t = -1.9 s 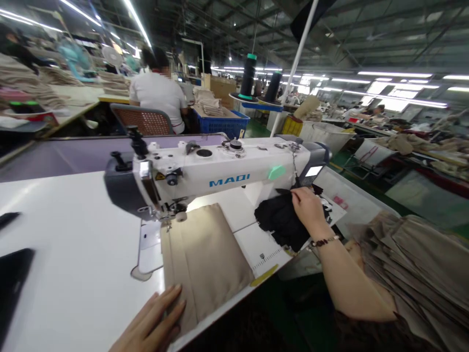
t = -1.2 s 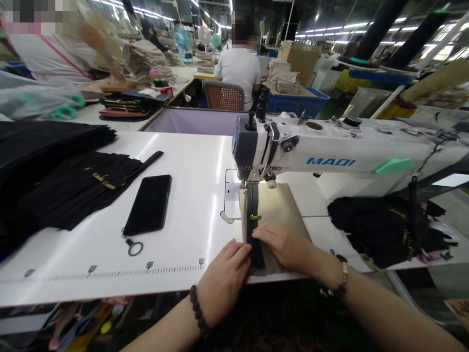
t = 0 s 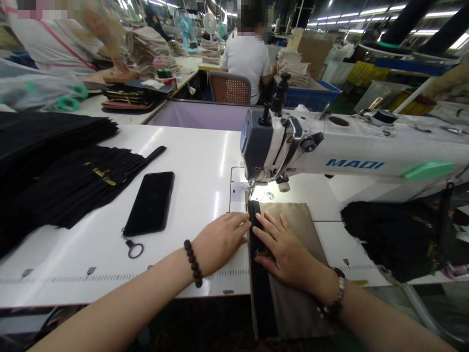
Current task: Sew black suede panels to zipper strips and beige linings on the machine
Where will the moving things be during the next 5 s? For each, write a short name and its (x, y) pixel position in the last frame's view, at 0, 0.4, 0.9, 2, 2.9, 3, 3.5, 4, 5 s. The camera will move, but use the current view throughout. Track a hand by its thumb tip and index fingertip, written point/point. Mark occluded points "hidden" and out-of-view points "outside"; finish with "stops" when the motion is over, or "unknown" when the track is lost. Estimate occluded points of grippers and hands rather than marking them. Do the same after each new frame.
beige lining piece: (292, 266) (289, 264) (294, 247) (294, 242) stops
black zipper strip with gold pull: (260, 264) (259, 264) (263, 247) (264, 241) stops
left hand: (247, 237)/(253, 227) (249, 234)/(255, 221) (252, 224)/(256, 208) (273, 300)/(278, 293) (270, 300)/(273, 294) stops
right hand: (258, 257)/(252, 231) (258, 257)/(251, 225) (260, 240)/(254, 211) stops

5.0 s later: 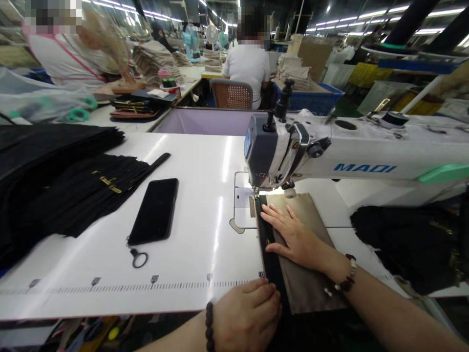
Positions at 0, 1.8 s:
left hand: (278, 315)/(284, 305) (159, 169)/(162, 169)

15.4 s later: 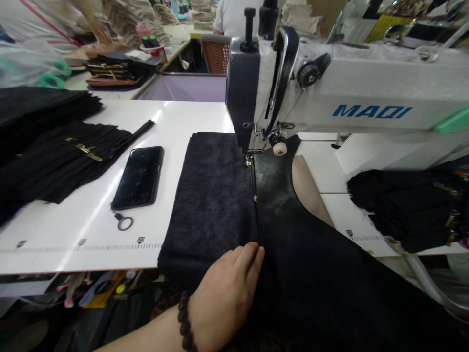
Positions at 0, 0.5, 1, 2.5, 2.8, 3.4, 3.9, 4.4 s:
beige lining piece: (309, 193) (309, 189) (307, 187) (304, 178) (301, 175) (300, 172) (299, 169) (300, 168)
black zipper strip with gold pull: (256, 203) (255, 202) (257, 203) (254, 196) (253, 190) (253, 186) (252, 181) (252, 176)
black suede panel: (256, 230) (254, 225) (253, 224) (250, 214) (248, 208) (247, 202) (246, 197) (247, 194)
left hand: (250, 270)/(265, 250) (259, 269)/(268, 253) (255, 267)/(266, 252) (255, 256)/(262, 241) (251, 246)/(258, 233) (256, 241)/(259, 226) (256, 230)/(259, 216) (254, 230)/(258, 215)

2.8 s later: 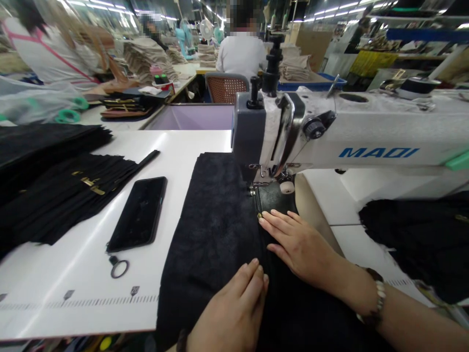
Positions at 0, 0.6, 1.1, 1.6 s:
black zipper strip with gold pull: (261, 225) (260, 219) (259, 214) (259, 208)
black suede panel: (256, 246) (254, 239) (254, 233) (254, 228)
left hand: (263, 299)/(269, 278) (267, 290)/(270, 269) (266, 276)/(269, 256) (264, 275)/(268, 254)
right hand: (272, 242)/(259, 222) (272, 232)/(258, 215) (268, 223)/(257, 206) (259, 209)/(256, 191)

